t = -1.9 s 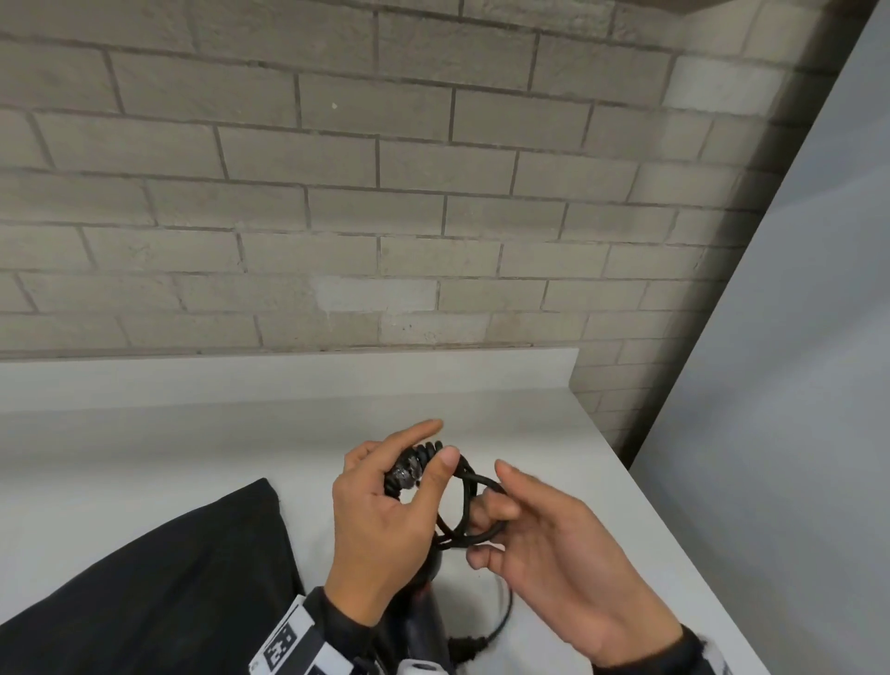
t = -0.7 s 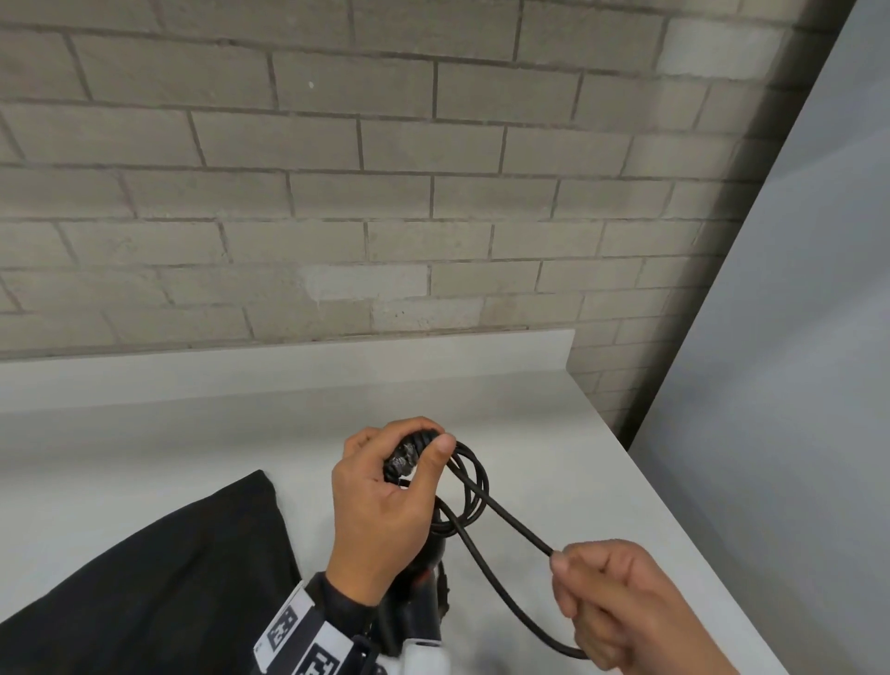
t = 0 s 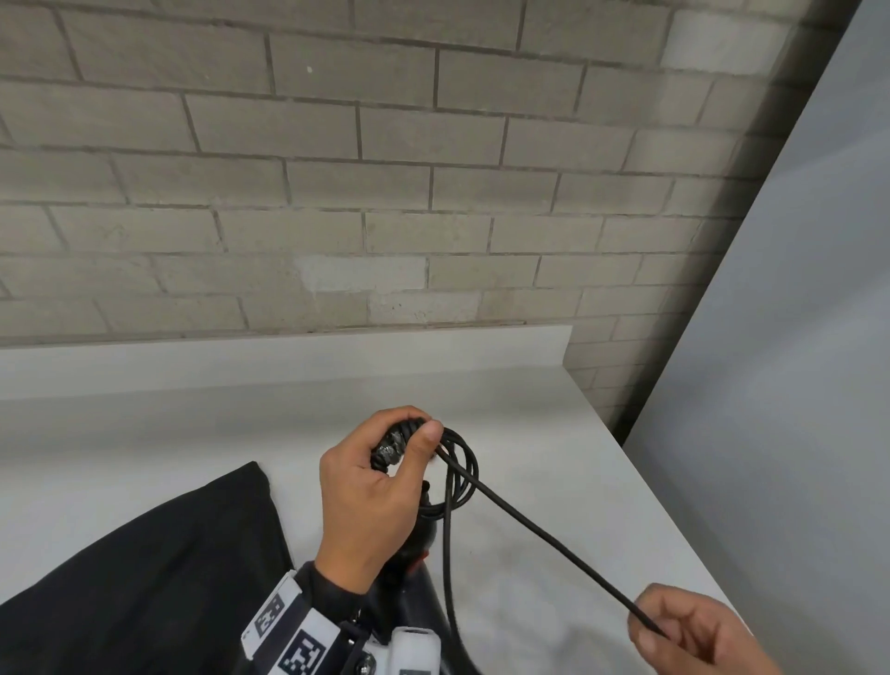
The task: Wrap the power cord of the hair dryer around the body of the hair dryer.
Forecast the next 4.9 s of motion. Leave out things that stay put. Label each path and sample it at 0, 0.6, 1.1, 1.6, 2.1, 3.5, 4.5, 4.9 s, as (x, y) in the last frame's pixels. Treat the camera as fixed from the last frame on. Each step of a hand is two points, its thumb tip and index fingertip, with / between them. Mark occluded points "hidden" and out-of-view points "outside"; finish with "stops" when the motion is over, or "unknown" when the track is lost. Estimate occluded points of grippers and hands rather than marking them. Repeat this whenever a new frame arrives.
black hair dryer with power cord: (413, 557) (416, 556) (411, 565) (417, 557) (410, 559) (402, 577) (399, 567) (406, 549)
left hand: (431, 425)/(432, 422) (424, 423)/(419, 421) (429, 427)/(424, 425) (435, 430)/(427, 433) (430, 438)/(423, 436) (435, 442)/(422, 438) (420, 450)/(410, 439) (434, 430)/(423, 426)
right hand: (632, 649)/(651, 656) (494, 606)/(500, 607) (421, 558)/(422, 562) (512, 596)/(484, 594) (493, 597)/(458, 591) (494, 439)/(482, 440) (453, 467)/(415, 471) (421, 513)/(418, 491)

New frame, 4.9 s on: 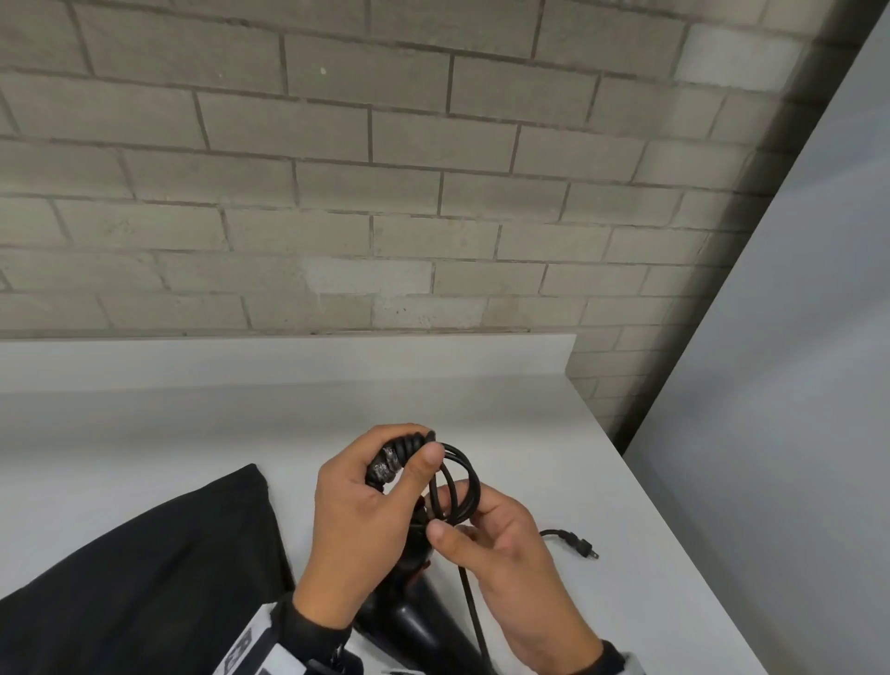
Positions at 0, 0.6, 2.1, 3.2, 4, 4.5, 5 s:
black hair dryer with power cord: (412, 564) (425, 573) (406, 556) (416, 563) (419, 560) (414, 559) (395, 549)
left hand: (443, 442)/(432, 437) (437, 439)/(426, 428) (419, 439)/(414, 421) (428, 441)/(421, 426) (426, 440)/(412, 425) (420, 437)/(409, 421) (387, 421)/(375, 407)
right hand: (427, 526)/(424, 503) (433, 499)/(424, 470) (462, 479)/(444, 475) (451, 501)/(437, 500) (426, 606)/(464, 496) (552, 524)/(512, 526) (741, 513)/(662, 517)

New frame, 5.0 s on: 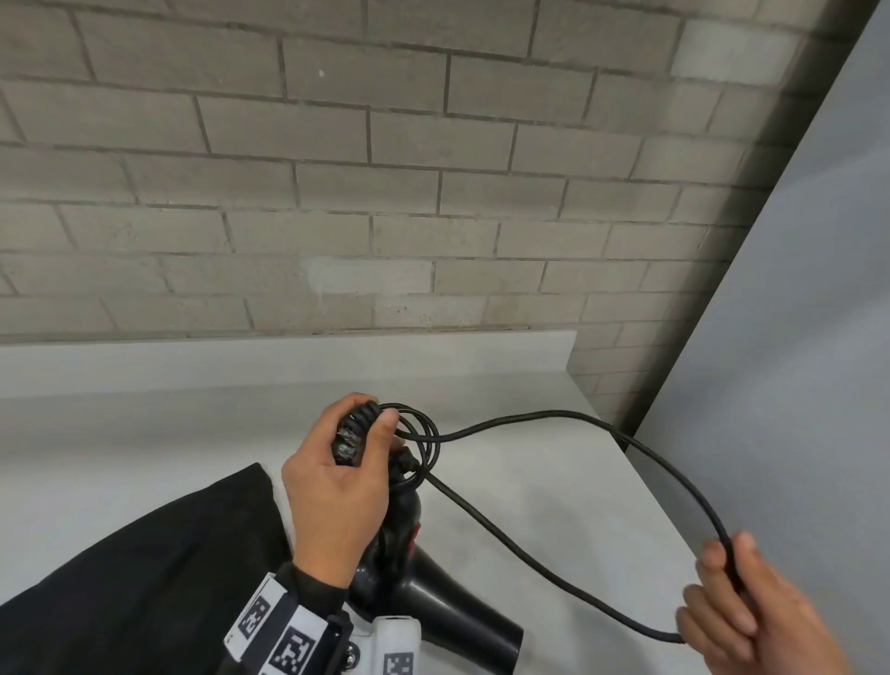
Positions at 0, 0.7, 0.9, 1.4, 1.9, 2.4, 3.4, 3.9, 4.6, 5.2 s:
black hair dryer with power cord: (398, 543) (412, 546) (407, 547) (407, 554) (413, 561) (409, 577) (398, 574) (414, 564) (422, 563) (415, 570)
left hand: (388, 417)/(376, 404) (415, 423)/(398, 411) (406, 426)/(390, 415) (409, 434)/(397, 421) (420, 445)/(409, 428) (441, 478)/(425, 452) (412, 458)/(406, 445) (426, 448)/(426, 441) (427, 450)/(415, 419) (421, 451)/(419, 428)
right hand: (739, 503)/(661, 508) (465, 503)/(447, 524) (525, 511)/(491, 517) (584, 583)/(579, 598) (496, 518)/(505, 465) (475, 435)/(470, 433) (400, 529)/(399, 502) (430, 504)/(461, 466) (441, 494)/(433, 514) (475, 503)/(463, 509)

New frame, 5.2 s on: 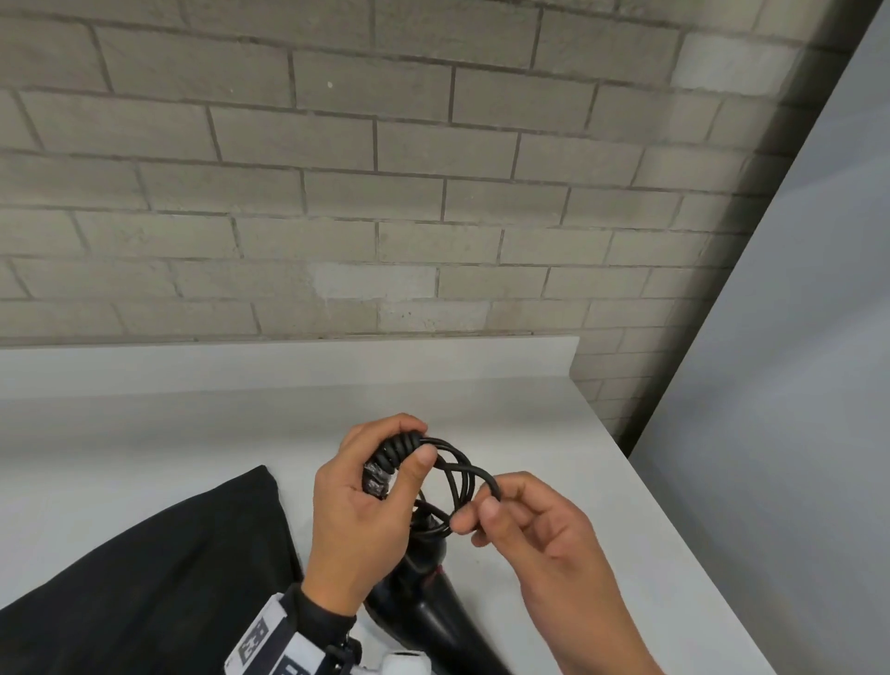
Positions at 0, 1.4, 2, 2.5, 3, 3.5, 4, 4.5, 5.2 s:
black hair dryer with power cord: (421, 568) (405, 553) (404, 559) (402, 552) (418, 562) (422, 574) (417, 587) (420, 586) (413, 574)
left hand: (427, 451)/(425, 429) (392, 427)/(388, 412) (406, 431)/(400, 417) (386, 423)/(381, 412) (423, 438)/(412, 423) (437, 456)/(430, 436) (457, 503)/(440, 464) (424, 474)/(418, 451) (421, 466)/(423, 452)
right hand: (480, 503)/(468, 509) (557, 543)/(589, 532) (444, 552)/(416, 555) (613, 572)/(635, 629) (554, 546)/(560, 538) (501, 498)/(497, 494) (467, 421)/(460, 426) (462, 467)/(433, 498) (429, 518)/(446, 492)

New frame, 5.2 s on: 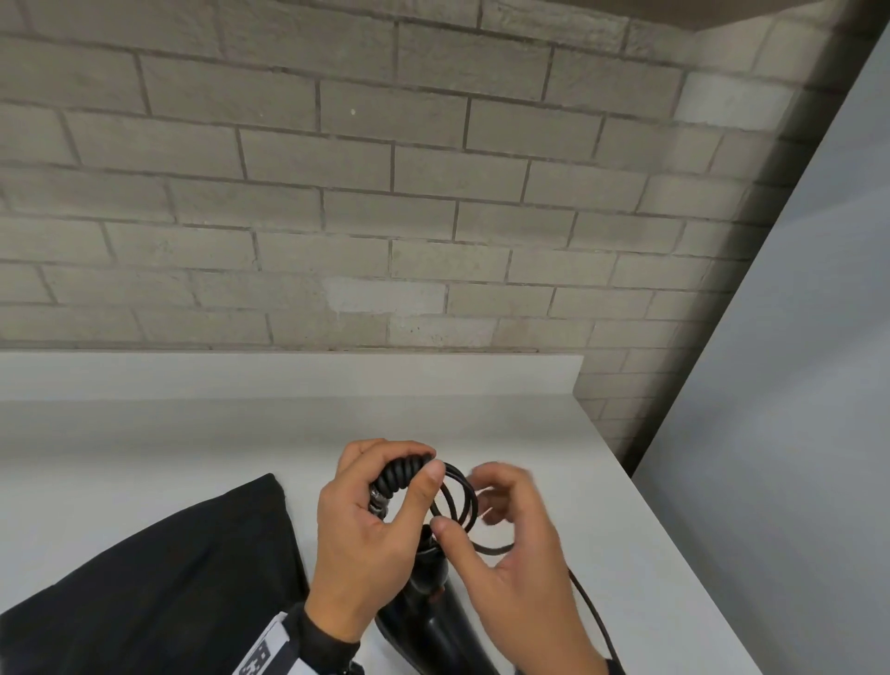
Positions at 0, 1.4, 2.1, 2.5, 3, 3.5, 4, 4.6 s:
black hair dryer with power cord: (426, 578) (429, 565) (438, 561) (434, 570) (431, 567) (435, 578) (407, 555) (434, 576)
left hand: (435, 473)/(437, 460) (435, 457)/(428, 443) (443, 453)/(440, 434) (440, 458)/(437, 439) (431, 454)/(430, 436) (442, 461)/(440, 443) (391, 430)/(383, 422) (447, 459)/(440, 441)
right hand: (441, 524)/(458, 500) (453, 517)/(443, 507) (523, 461)/(483, 501) (452, 551)/(446, 540) (594, 494)/(537, 493) (404, 613)/(429, 568) unknown

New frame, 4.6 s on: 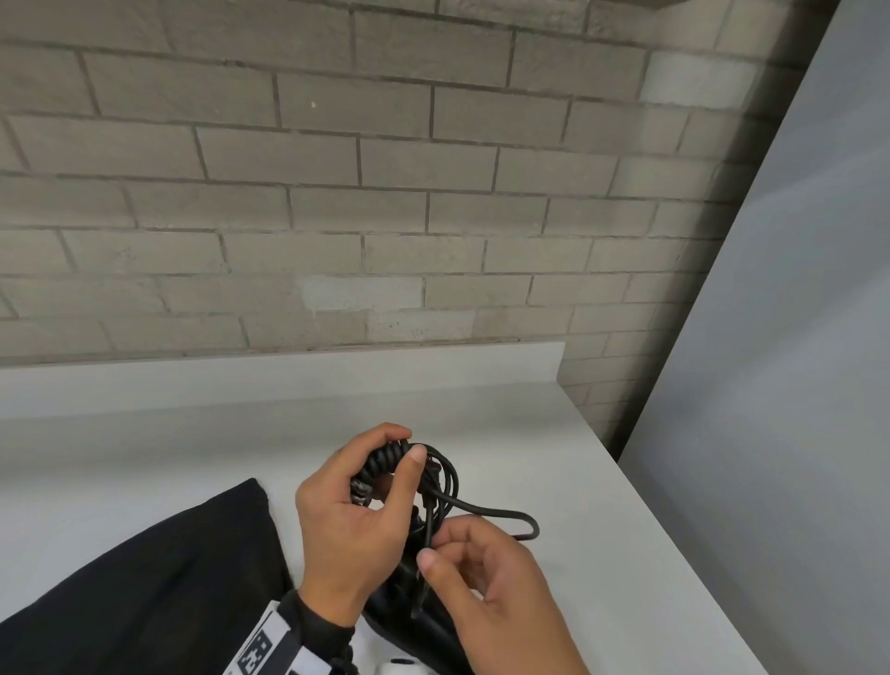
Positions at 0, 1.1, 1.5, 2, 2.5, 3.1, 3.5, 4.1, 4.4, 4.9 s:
black hair dryer with power cord: (407, 571) (402, 564) (413, 573) (409, 566) (398, 561) (398, 532) (379, 504) (395, 456) (385, 450) (371, 448)
left hand: (416, 453)/(408, 435) (397, 446)/(391, 433) (415, 455)/(411, 444) (418, 455)/(414, 444) (418, 475)/(403, 457) (409, 454)/(398, 431) (396, 434)/(400, 423) (406, 418)/(404, 432) (385, 404)/(385, 406) (378, 409)/(368, 409)
right hand: (418, 557)/(422, 554) (546, 562)/(570, 587) (483, 533)/(509, 476) (458, 446)/(455, 449) (416, 424)/(407, 420) (397, 503)/(397, 491) (389, 494)/(389, 469) (366, 465)/(360, 483) (388, 473)/(382, 503) (370, 457)/(375, 459)

